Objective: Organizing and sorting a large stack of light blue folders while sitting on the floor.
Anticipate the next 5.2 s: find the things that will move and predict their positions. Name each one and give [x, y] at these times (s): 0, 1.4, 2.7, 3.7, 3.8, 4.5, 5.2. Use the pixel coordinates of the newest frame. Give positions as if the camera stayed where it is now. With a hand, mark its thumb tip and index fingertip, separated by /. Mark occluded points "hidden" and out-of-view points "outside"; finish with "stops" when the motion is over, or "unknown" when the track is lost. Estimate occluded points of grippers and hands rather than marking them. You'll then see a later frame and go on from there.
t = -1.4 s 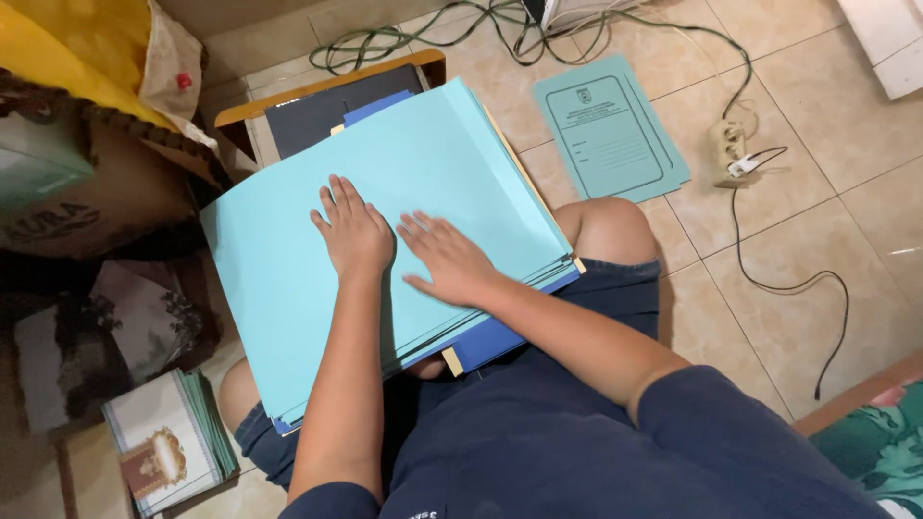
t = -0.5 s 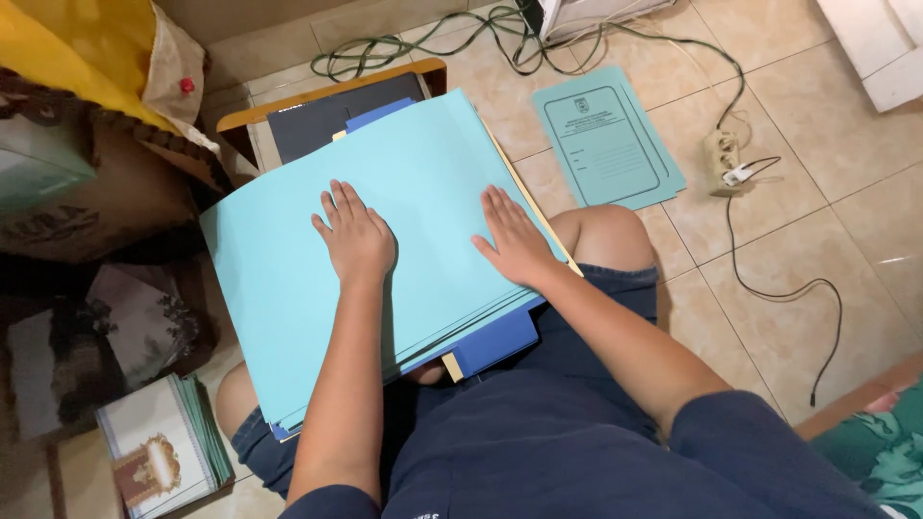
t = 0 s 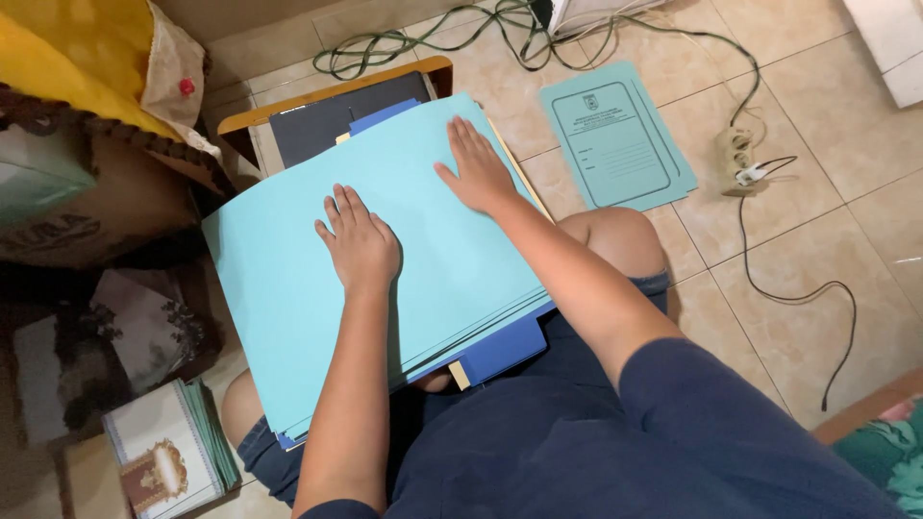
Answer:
left hand: [371, 217]/[349, 191] [376, 216]/[356, 190] [374, 215]/[353, 189] [374, 214]/[352, 189] [374, 214]/[353, 190] [406, 259]/[382, 227] [430, 319]/[414, 280]
right hand: [436, 165]/[451, 125] [473, 274]/[488, 226] [433, 155]/[461, 120] [436, 166]/[461, 131] [441, 185]/[465, 147] [442, 235]/[464, 189] [441, 237]/[459, 191]

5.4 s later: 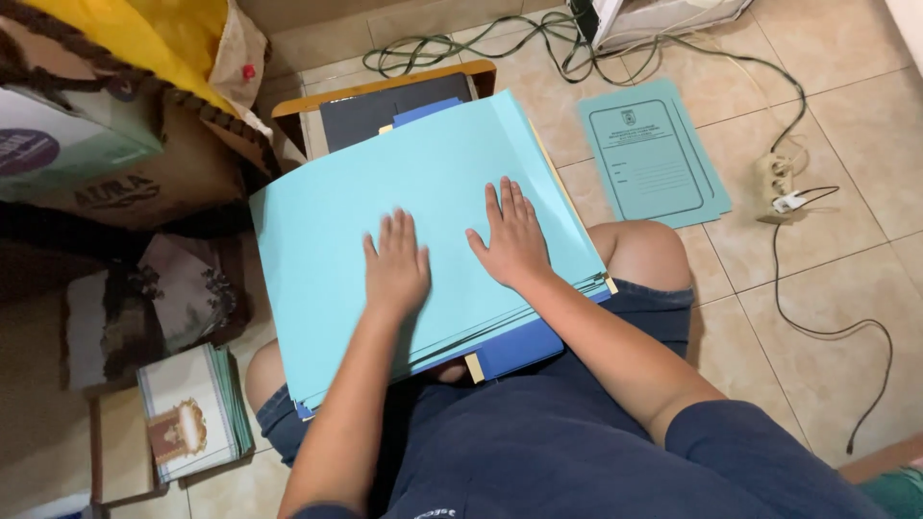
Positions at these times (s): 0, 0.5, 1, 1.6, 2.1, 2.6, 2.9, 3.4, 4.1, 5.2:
left hand: [424, 250]/[408, 218] [407, 213]/[391, 185] [363, 218]/[360, 186] [391, 230]/[386, 201] [384, 171]/[369, 145] [397, 208]/[384, 182] [369, 202]/[360, 177] [385, 212]/[384, 190] [405, 187]/[385, 161] [456, 270]/[445, 234]
right hand: [470, 229]/[491, 187] [474, 230]/[495, 189] [404, 245]/[392, 210] [468, 198]/[485, 160] [476, 198]/[493, 162] [472, 197]/[489, 162] [423, 289]/[410, 243] [419, 184]/[423, 147] [462, 200]/[472, 161] [461, 201]/[473, 162]

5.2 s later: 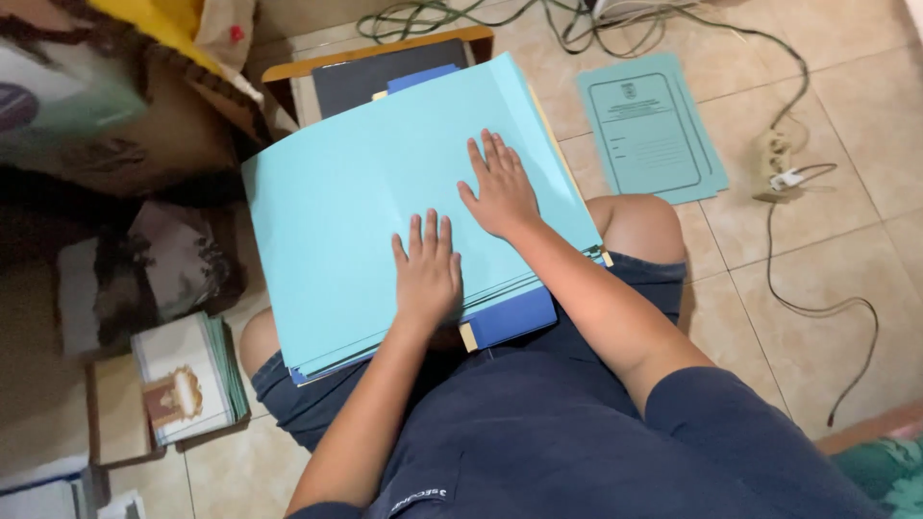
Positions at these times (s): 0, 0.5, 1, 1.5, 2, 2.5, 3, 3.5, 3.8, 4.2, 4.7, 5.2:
left hand: [456, 256]/[444, 220] [394, 147]/[375, 122] [376, 190]/[350, 158] [393, 201]/[379, 171] [397, 166]/[374, 140] [409, 176]/[386, 148] [415, 180]/[396, 151] [437, 222]/[414, 190] [425, 187]/[401, 157] [416, 179]/[391, 152] [413, 177]/[388, 147] [412, 172]/[393, 147]
right hand: [461, 185]/[473, 144] [460, 185]/[471, 144] [434, 234]/[437, 184] [386, 150]/[375, 117] [456, 169]/[474, 131] [454, 172]/[474, 133] [456, 174]/[476, 135] [457, 170]/[481, 128] [467, 186]/[492, 145] [486, 156]/[514, 122] [547, 230]/[550, 187] [601, 167]/[634, 136]

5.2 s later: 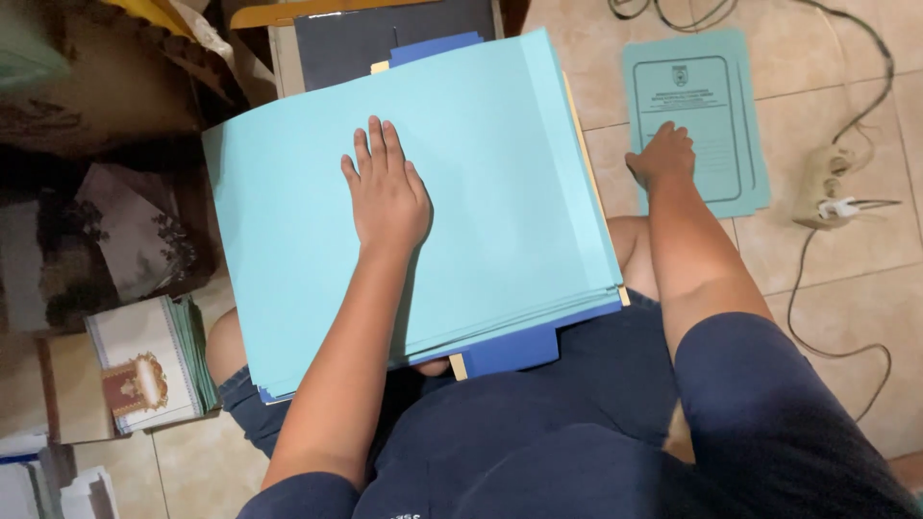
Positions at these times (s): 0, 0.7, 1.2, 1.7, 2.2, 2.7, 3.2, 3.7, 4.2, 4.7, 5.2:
light blue folder with printed cover: [688, 127] [687, 124] [644, 100] [459, 241] [468, 185] [469, 188] [467, 183] [470, 184] [412, 201] [416, 214] [419, 216]
left hand: [406, 164]/[387, 127] [408, 162]/[392, 122] [440, 183]/[436, 145] [435, 257]/[432, 245] [387, 214]/[379, 178] [411, 223]/[394, 181] [412, 225]/[396, 182] [413, 224]/[397, 183] [328, 247]/[323, 218] [326, 239]/[289, 203] [404, 198]/[387, 156]
right hand: [630, 159]/[674, 127] [647, 153]/[660, 149] [657, 169]/[661, 182] [544, 263]/[578, 204] [559, 224]/[581, 180] [555, 225]/[571, 176] [561, 218]/[574, 184] [552, 213]/[566, 181] [409, 256]/[401, 197] [415, 240]/[405, 199] [453, 217]/[428, 206]

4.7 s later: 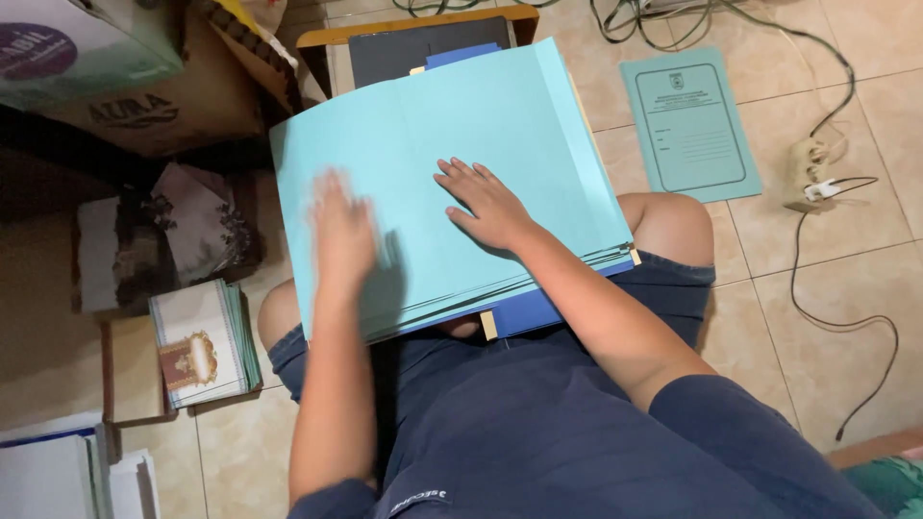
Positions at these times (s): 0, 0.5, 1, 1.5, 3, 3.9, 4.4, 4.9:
left hand: [370, 206]/[338, 177] [433, 177]/[418, 144] [426, 132]/[404, 98] [435, 153]/[420, 124] [467, 164]/[427, 128] [463, 170]/[425, 129] [465, 173]/[431, 131] [461, 160]/[427, 129]
right hand: [444, 210]/[434, 177] [476, 188]/[455, 178] [484, 194]/[461, 184] [480, 181]/[461, 172] [536, 188]/[548, 148] [545, 218]/[555, 172] [509, 88]/[522, 53] [550, 232]/[566, 191]

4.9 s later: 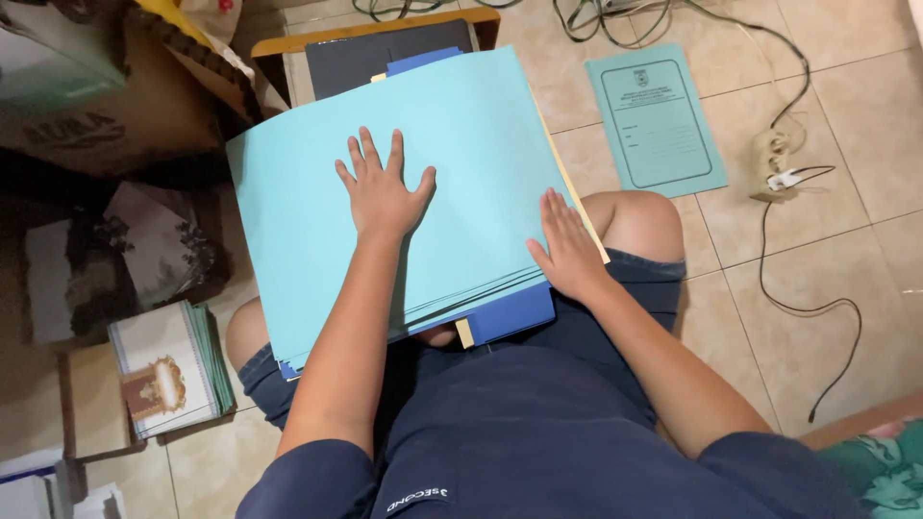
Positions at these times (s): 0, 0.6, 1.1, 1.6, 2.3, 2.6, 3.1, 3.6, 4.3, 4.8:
left hand: [433, 167]/[397, 136] [433, 166]/[399, 135] [433, 169]/[400, 139] [429, 173]/[395, 134] [427, 168]/[397, 134] [422, 166]/[393, 134] [452, 217]/[430, 179] [405, 112]/[373, 85] [406, 137]/[380, 108] [426, 179]/[408, 148]
right hand: [527, 236]/[542, 193] [475, 78]/[496, 47] [522, 239]/[534, 194] [472, 91]/[492, 51] [485, 126]/[506, 89] [480, 103]/[496, 64] [481, 194]/[505, 146] [486, 196]/[510, 148] stops

